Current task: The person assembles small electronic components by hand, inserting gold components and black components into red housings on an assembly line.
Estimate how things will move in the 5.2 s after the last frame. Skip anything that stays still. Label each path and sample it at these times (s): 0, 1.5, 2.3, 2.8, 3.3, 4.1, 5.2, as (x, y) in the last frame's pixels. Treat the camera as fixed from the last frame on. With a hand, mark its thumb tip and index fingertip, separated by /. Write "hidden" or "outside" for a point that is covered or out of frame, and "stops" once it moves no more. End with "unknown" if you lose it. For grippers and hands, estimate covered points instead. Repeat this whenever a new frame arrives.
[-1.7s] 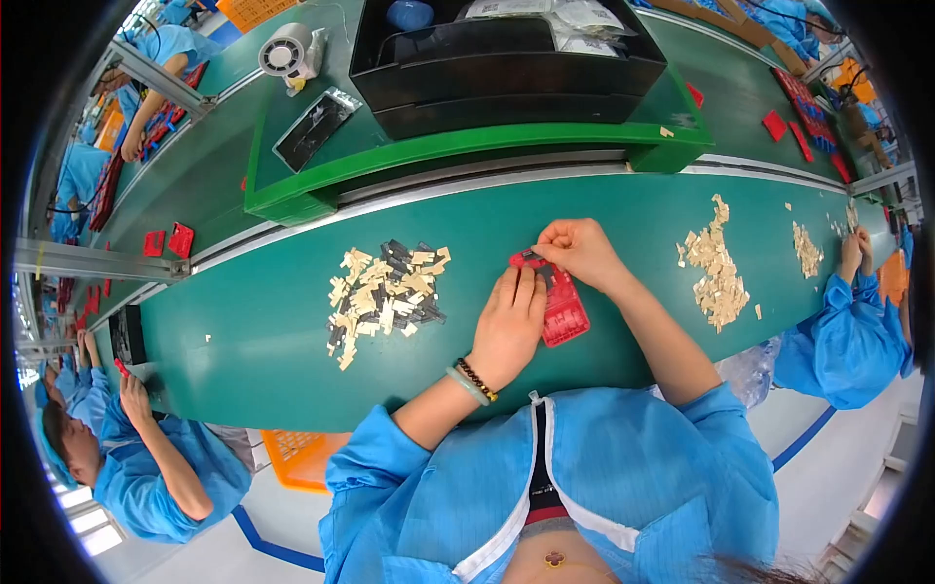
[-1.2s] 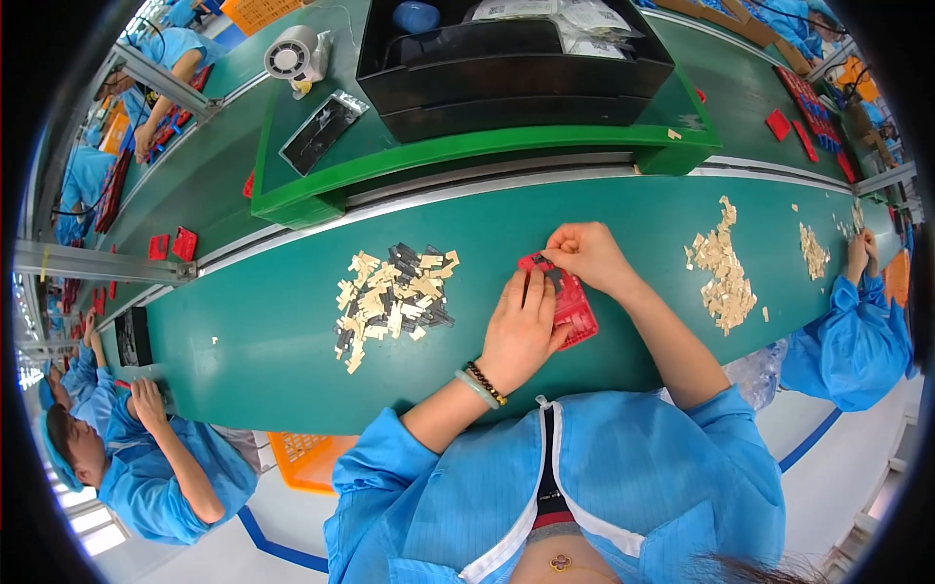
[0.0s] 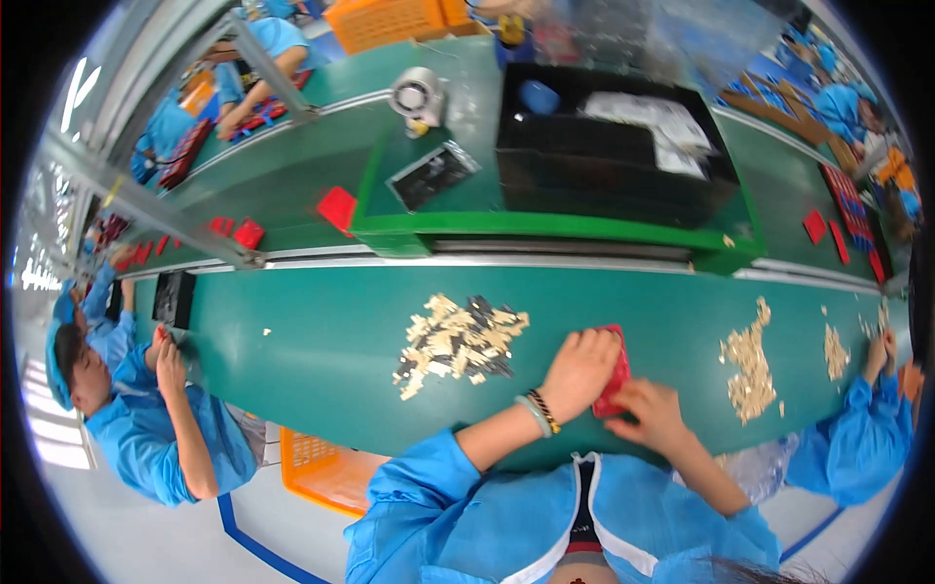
red plastic housing: (839, 241) (839, 241) (839, 241) (839, 241) (823, 222) (816, 228) (585, 404)
small black adhesive piece: hidden hidden hidden (497, 363) (546, 367) (543, 387) (550, 355)
left hand: (606, 366)/(611, 339) (462, 327)/(461, 322) (423, 330)/(415, 339) (488, 354)/(487, 350) (537, 375)/(545, 358) (540, 396)/(542, 377) (545, 364)/(547, 355)
right hand: (609, 422)/(614, 400) (602, 384)/(598, 355) (769, 273)/(778, 257) (805, 253)/(817, 244) (811, 250)/(822, 239) (813, 242)/(820, 246) (572, 414)/(571, 395)

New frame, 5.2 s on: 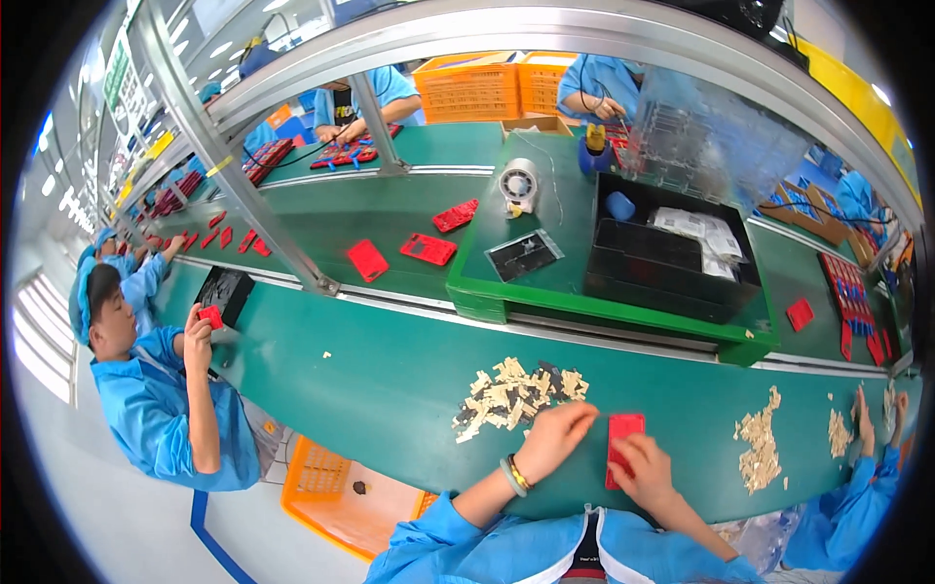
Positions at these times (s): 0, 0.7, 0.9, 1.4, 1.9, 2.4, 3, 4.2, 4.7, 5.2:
small black adhesive piece: (596, 413) (615, 398) (618, 403) (626, 445) (622, 449) (624, 441) (628, 432) (620, 413) stops
left hand: (590, 420)/(593, 413) (608, 409)/(615, 410) (607, 417)/(612, 413) (621, 454)/(625, 450) (621, 465)/(618, 465) (615, 440)/(622, 432) (613, 434)/(625, 421) (618, 456)/(621, 428) stops
right hand: (606, 467)/(609, 448) (617, 399)/(610, 395) (622, 414)/(627, 396) (624, 441)/(622, 430) (627, 451)/(624, 443) (644, 428)/(652, 417) (641, 455)/(652, 446) (625, 410)/(627, 414) stops

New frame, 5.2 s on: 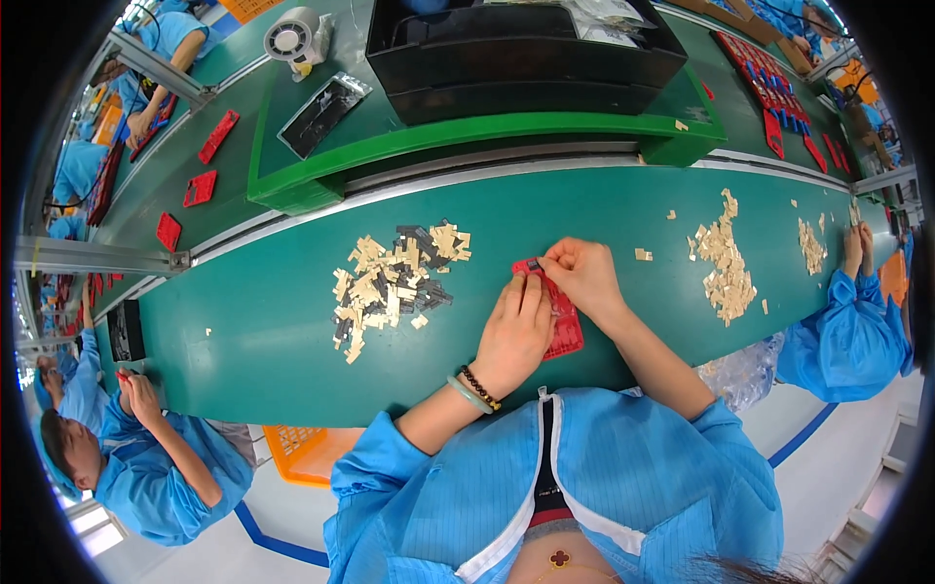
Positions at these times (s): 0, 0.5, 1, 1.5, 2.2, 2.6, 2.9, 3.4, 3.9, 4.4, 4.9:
red plastic housing: (551, 308) (553, 302) (546, 308) (546, 258) hidden hidden hidden hidden hidden (236, 165) (236, 165)
red plastic housing: (709, 91) (709, 91) (709, 91) (709, 91) (736, 120) (752, 139) (764, 155) (570, 220) (454, 154) stops
red plastic housing: (773, 133) (773, 133) (773, 133) (773, 133) (773, 133) (773, 133) (773, 133) (773, 133) (773, 133) (743, 129) (716, 119)
small black adhesive piece: hidden hidden hidden hidden hidden hidden hidden (437, 263) (466, 263) (522, 288) (486, 282)
left hand: (548, 317)/(542, 289) (548, 312)/(545, 280) (541, 285)/(539, 260) (490, 285)/(477, 240) (403, 269)/(398, 258) (395, 269)/(391, 268) (375, 275)/(370, 277) (426, 268)/(426, 254) (443, 267)/(446, 264) (510, 297)/(513, 288) (487, 290)/(478, 285)
right hand: (543, 260)/(548, 262) (550, 277)/(552, 264) (564, 363)/(560, 346) (562, 315)/(563, 304) (733, 152)/(728, 143) (695, 119)/(693, 106) (742, 185)/(744, 170) (569, 248)/(556, 231) (676, 203)/(677, 182) (733, 152)/(744, 137) (739, 149)/(739, 130)

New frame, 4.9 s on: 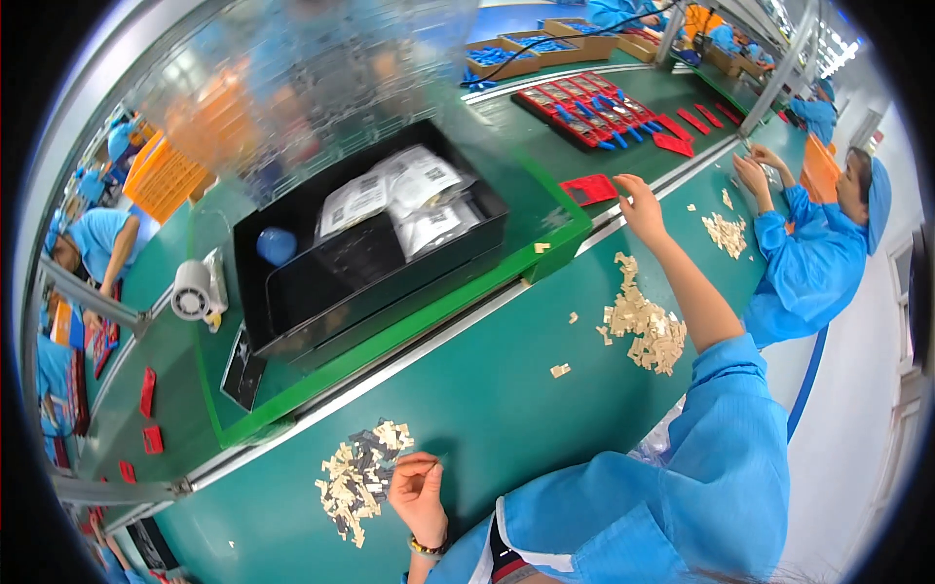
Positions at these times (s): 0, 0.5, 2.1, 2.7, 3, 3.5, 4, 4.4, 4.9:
red plastic housing: (672, 143) (672, 143) (678, 189) (472, 493) (481, 482) stops
small black adhesive piece: (437, 461) hidden hidden (441, 463) (454, 464) (525, 494) (487, 489) (486, 472) (471, 427)
left hand: (440, 467)/(431, 467) (437, 446)/(429, 444) (478, 430)/(477, 424) (439, 468)/(442, 458) (457, 476)/(461, 466) (519, 508)/(518, 506) (484, 495)/(479, 489) (478, 491)/(475, 483) (437, 448)/(417, 425)
right hand: (623, 201)/(616, 182) (641, 189)/(647, 174) (689, 218)/(691, 205) (467, 477)/(450, 466) (464, 470)/(450, 458) (507, 441)/(500, 442) (499, 493)/(498, 478) (521, 475)/(523, 464) (478, 425)/(482, 416)

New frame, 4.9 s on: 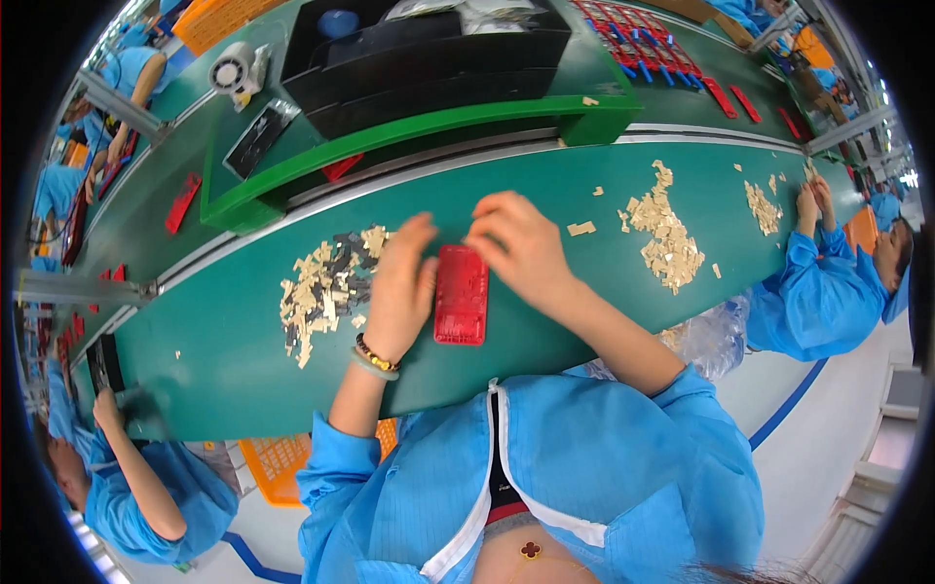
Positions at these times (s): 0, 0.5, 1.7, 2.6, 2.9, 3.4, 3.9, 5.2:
red plastic housing: (462, 295) (478, 293) (479, 291) (479, 294) (483, 290) (489, 295) hidden hidden
left hand: (423, 259)/(411, 226) (492, 306)/(485, 271) (483, 302)/(476, 274) (480, 302)/(475, 271) (479, 290)/(476, 257) (490, 279)/(486, 251) (358, 286)/(333, 259) (299, 289)/(298, 286)
right hand: (474, 243)/(481, 233) (472, 241)/(477, 246) (474, 249)/(480, 252) (482, 272)/(476, 255) (494, 273)/(495, 252) (503, 348)/(499, 329) (443, 164)/(436, 132) (685, 142)/(696, 129)

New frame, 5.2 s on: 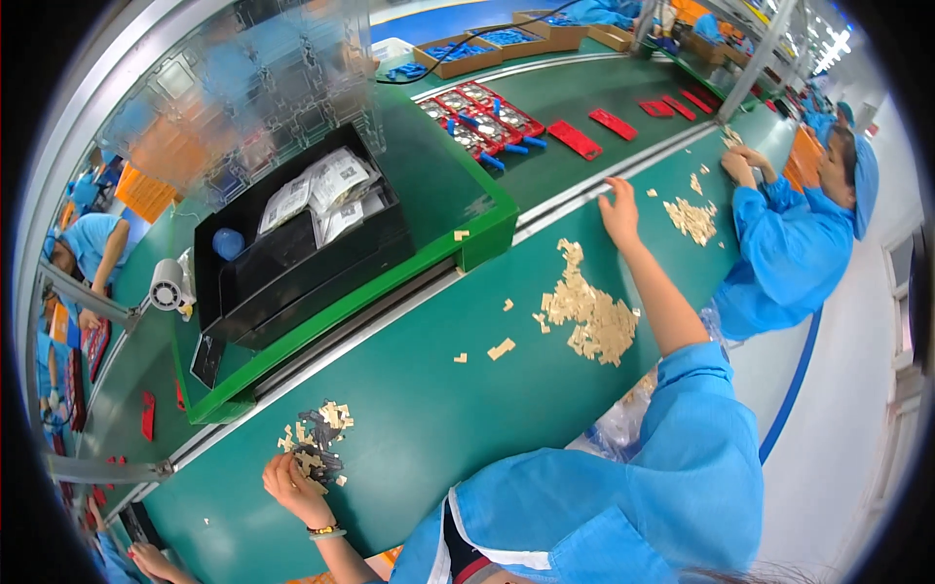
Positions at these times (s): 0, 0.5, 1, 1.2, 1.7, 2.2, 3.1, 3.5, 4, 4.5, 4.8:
red plastic housing: (612, 124) (608, 128) (629, 185) (517, 343) (383, 463) (406, 433) (412, 437) stops
small black adhesive piece: hidden hidden hidden hidden hidden hidden (322, 470) (370, 446) (373, 414) (388, 441) (460, 482)
left hand: (291, 459)/(290, 456) (287, 480)/(286, 480) (272, 440)/(265, 430) (287, 446)/(276, 432) (287, 438)/(282, 439) (318, 423)/(305, 404) (325, 476)/(321, 476) (367, 462)/(356, 456) (366, 431)/(369, 423) (390, 451)/(388, 440) (440, 479)/(434, 478)
right hand: (601, 197)/(607, 179) (621, 152)/(624, 134) (644, 195)/(641, 175) (573, 342)/(554, 335) (430, 476)/(414, 465) (446, 459)/(419, 442) (364, 431)/(349, 425) (388, 447)/(371, 438) (378, 418)/(384, 412) (394, 447)/(381, 438) (455, 407)/(451, 403)

